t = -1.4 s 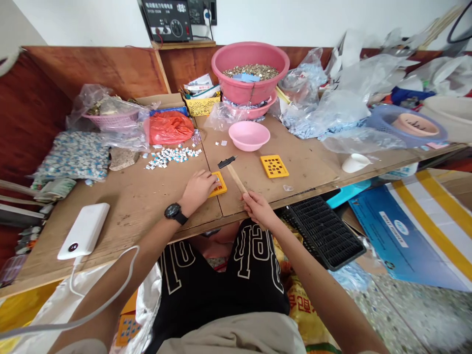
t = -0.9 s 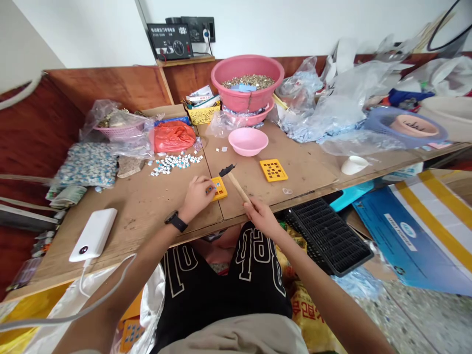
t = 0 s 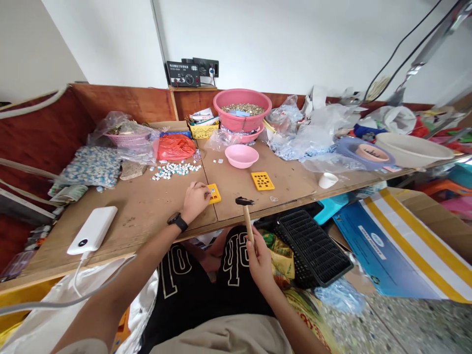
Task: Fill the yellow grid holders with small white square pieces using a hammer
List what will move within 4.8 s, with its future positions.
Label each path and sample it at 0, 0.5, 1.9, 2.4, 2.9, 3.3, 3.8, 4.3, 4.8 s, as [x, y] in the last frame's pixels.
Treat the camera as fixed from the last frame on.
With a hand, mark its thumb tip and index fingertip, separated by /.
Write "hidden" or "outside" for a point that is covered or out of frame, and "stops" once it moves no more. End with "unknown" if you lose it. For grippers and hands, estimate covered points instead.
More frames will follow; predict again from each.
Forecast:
small hammer with wooden handle: [248, 221] [228, 192] [220, 180] [228, 177] stops
left hand: [210, 195]/[211, 195] [196, 208]/[197, 205] unknown
right hand: [250, 242]/[245, 238] [236, 211]/[236, 211] [221, 188]/[223, 196] [230, 180]/[228, 191] stops

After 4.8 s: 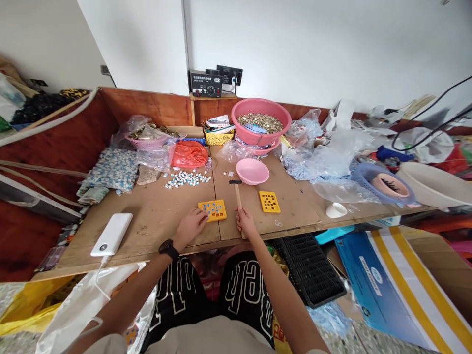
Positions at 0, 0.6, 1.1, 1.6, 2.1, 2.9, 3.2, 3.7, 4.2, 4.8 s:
small hammer with wooden handle: [238, 199] [231, 210] [221, 224] [254, 243] [262, 251] [263, 252] [264, 252] [239, 233] [226, 224] [241, 240]
left hand: [208, 218]/[209, 218] [205, 216]/[205, 221] [187, 223]/[187, 220] [193, 189]/[193, 185] [191, 181]/[191, 182] [203, 194]/[206, 191] [214, 211]/[216, 212] [211, 214]/[211, 204] [211, 216]/[210, 204] [193, 222]/[193, 218]
right hand: [238, 205]/[237, 211] [235, 226]/[237, 229] [230, 237]/[230, 239] [252, 260]/[249, 260] [260, 268]/[255, 269] [260, 269]/[256, 274] [261, 269]/[256, 274] [244, 252]/[242, 252] [233, 237]/[235, 239] [244, 260]/[243, 257]

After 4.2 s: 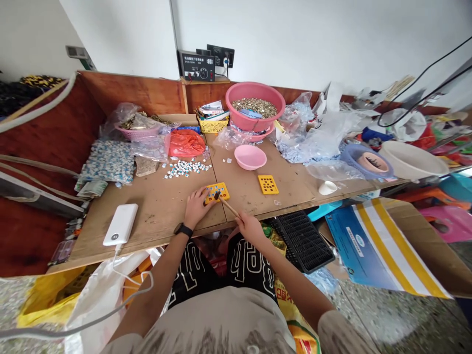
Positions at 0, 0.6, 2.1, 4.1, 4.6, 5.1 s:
small hammer with wooden handle: [229, 206] [245, 219] [263, 231] hidden [259, 221] [258, 222]
left hand: [214, 200]/[211, 190] [196, 208]/[197, 203] [209, 200]/[209, 199] [189, 176]/[190, 177] [222, 192]/[220, 196] [224, 193]/[223, 194]
right hand: [237, 218]/[238, 219] [249, 235]/[247, 234] [266, 252]/[263, 252] unknown

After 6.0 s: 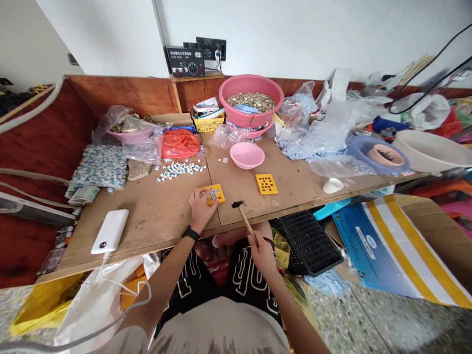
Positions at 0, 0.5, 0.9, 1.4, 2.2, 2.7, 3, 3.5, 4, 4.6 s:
small hammer with wooden handle: [244, 218] [227, 210] [263, 228] [276, 230] [278, 229] [276, 229] [267, 230] [236, 205] [234, 210] [233, 186]
left hand: [214, 201]/[212, 193] [212, 204]/[211, 196] [187, 179]/[189, 178] [189, 174]/[188, 175] [201, 181]/[200, 183] [217, 198]/[217, 201] [218, 197]/[218, 200] [215, 206]/[211, 191] [212, 205]/[205, 189] [212, 206]/[204, 190]
right hand: [250, 237]/[248, 237] [234, 225]/[233, 228] [263, 245]/[261, 245] [273, 247]/[269, 249] [275, 244]/[270, 249] [275, 244]/[269, 249] [266, 249]/[264, 246] [240, 223]/[237, 218] [241, 225]/[239, 223] [243, 197]/[241, 197]

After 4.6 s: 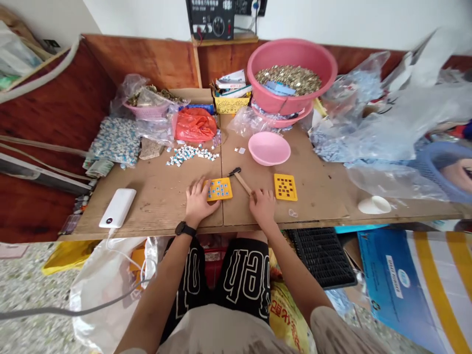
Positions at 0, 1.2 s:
small hammer with wooden handle: [244, 184] [238, 204]
yellow grid holder with blue-white pieces: [219, 189] [199, 223]
left hand: [219, 200]/[212, 181] [205, 234]/[195, 218]
right hand: [253, 198]/[251, 196] [209, 230]/[206, 222]

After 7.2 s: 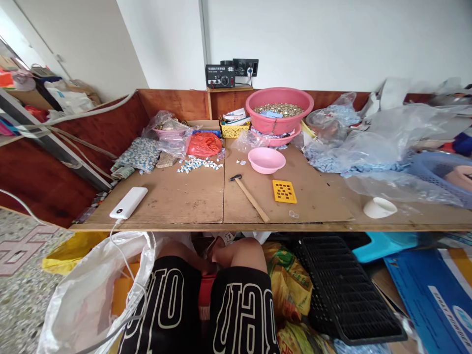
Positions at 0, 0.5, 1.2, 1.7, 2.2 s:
pair of yellow grid holders: hidden hidden [185, 324] [121, 326] [113, 330]

